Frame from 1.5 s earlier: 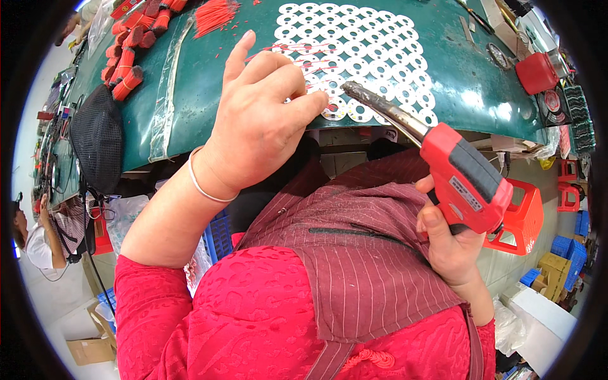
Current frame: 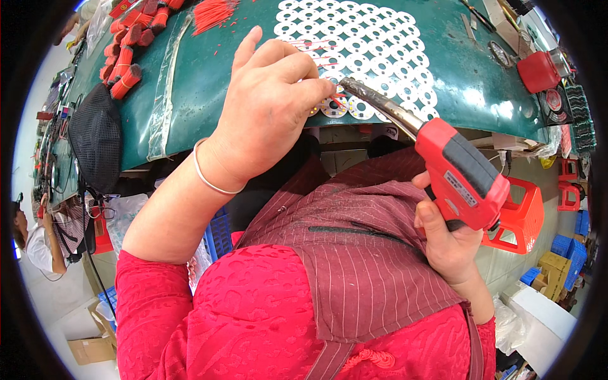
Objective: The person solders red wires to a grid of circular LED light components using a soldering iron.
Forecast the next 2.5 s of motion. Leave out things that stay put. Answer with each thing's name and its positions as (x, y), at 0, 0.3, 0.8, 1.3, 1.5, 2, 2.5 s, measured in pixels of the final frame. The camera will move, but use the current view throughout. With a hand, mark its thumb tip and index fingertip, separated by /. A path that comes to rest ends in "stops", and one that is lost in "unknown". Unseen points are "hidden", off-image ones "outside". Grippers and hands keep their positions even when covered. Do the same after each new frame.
red soldering gun: (454, 168) (455, 169) (467, 170) (467, 182) (465, 182) (456, 178) (453, 179)
small bunch of short red wires: hidden hidden (334, 99) (324, 114) (326, 113) stops
right hand: (420, 208)/(434, 171) (420, 207)/(431, 177) (430, 209)/(447, 165) (432, 221)/(450, 173) (429, 221)/(446, 174) (421, 221)/(435, 181) (422, 219)/(431, 183)

